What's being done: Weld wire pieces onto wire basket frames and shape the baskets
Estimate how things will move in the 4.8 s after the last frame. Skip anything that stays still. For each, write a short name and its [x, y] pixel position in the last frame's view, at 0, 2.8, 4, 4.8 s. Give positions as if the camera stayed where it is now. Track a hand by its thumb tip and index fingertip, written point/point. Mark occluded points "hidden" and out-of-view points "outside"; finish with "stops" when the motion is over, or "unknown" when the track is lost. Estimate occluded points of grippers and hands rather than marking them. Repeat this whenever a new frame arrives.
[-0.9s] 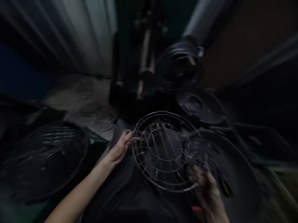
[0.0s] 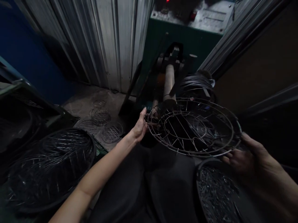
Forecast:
round wire basket frame: [192, 127] [170, 159] [142, 114] [144, 115]
small round wire grate: [185, 129] [165, 153] [141, 115] [143, 115]
left hand: [145, 108]/[156, 113] [133, 137]/[136, 138] [128, 76]/[125, 89] [110, 98]/[116, 109]

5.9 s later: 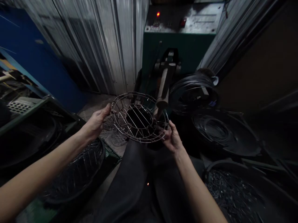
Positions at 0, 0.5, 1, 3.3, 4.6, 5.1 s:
round wire basket frame: [139, 118] [134, 115] [148, 179] hidden hidden hidden
small round wire grate: [138, 118] [126, 115] [136, 177] [147, 222] [125, 130] [120, 134]
left hand: [110, 104]/[114, 113] [129, 79]/[120, 90] [145, 160]/[141, 162] outside [115, 126]/[118, 125] [118, 132]/[117, 131]
right hand: [168, 120]/[162, 121] [152, 132]/[145, 136] [172, 193]/[176, 180] unknown

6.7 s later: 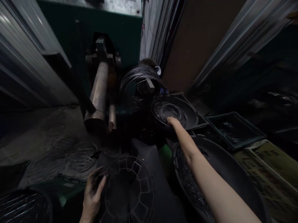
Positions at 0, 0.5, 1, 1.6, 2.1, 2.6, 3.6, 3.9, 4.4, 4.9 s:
round wire basket frame: [127, 189] [127, 197] outside [130, 196] [128, 197] [129, 200] [128, 203] [129, 203] [127, 206] [111, 203]
large wire ring: [168, 113] [220, 101] [130, 222] [130, 196] [128, 198] [129, 200] [128, 201] [129, 201] [127, 203] [111, 203]
left hand: [105, 176]/[101, 168] [101, 180]/[102, 170] outside/[88, 187] [95, 203]/[99, 184] [96, 185]/[100, 175] [109, 170]/[113, 171] [107, 173]/[112, 179] [107, 175]/[113, 179] [106, 177]/[107, 184] [76, 190]/[82, 193]
right hand: [166, 120]/[168, 119] [240, 96]/[239, 94] unknown

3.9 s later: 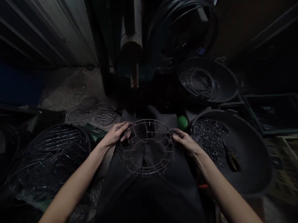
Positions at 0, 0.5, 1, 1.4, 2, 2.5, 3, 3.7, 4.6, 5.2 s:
round wire basket frame: [147, 147] [145, 148] [132, 144] [130, 144] [129, 141] [127, 145] [127, 143] [130, 139] [126, 137] [126, 138]
large wire ring: [147, 146] [145, 147] [132, 144] [130, 144] [129, 141] [127, 145] [127, 143] [130, 139] [126, 137] [126, 138]
left hand: [130, 125]/[133, 129] [128, 126]/[129, 132] [105, 130]/[109, 135] [104, 131]/[108, 135] [106, 130]/[108, 134] [102, 136]/[104, 141] [100, 136]/[105, 140] unknown
right hand: [172, 136]/[167, 131] [170, 136]/[166, 130] [152, 125]/[148, 119] [149, 129]/[147, 127] [149, 139]/[147, 139] [147, 141]/[147, 138] [146, 154]/[147, 148] [141, 166]/[150, 145] [135, 162]/[142, 146] [136, 163]/[141, 148]

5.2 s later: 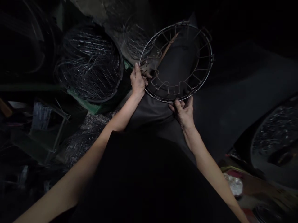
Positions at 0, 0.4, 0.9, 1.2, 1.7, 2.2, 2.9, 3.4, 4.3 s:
round wire basket frame: [176, 63] [188, 57] [214, 87] [197, 86] [208, 106] [217, 117] [217, 117] [230, 94] [262, 99]
large wire ring: [176, 63] [188, 57] [214, 87] [197, 86] [208, 106] [219, 113] [219, 114] [231, 93] [266, 95]
left hand: [135, 59]/[145, 63] [130, 36]/[141, 45] outside/[178, 33] outside/[202, 20] [198, 47]/[198, 48] [205, 55]/[202, 60] [205, 65]/[190, 74] [227, 19]/[203, 38] outside/[248, 46]
right hand: [176, 99]/[187, 88] [186, 104]/[189, 93] unknown

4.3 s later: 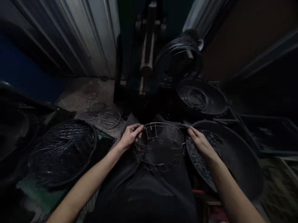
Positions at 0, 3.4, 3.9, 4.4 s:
round wire basket frame: [160, 147] [148, 135] [148, 141] [153, 140]
large wire ring: [160, 145] [148, 135] [148, 141] [153, 140]
left hand: [144, 126]/[144, 131] [126, 126]/[127, 130] [126, 134]/[128, 134] [124, 132]/[127, 132]
right hand: [184, 130]/[178, 129] [171, 138]/[169, 135] unknown

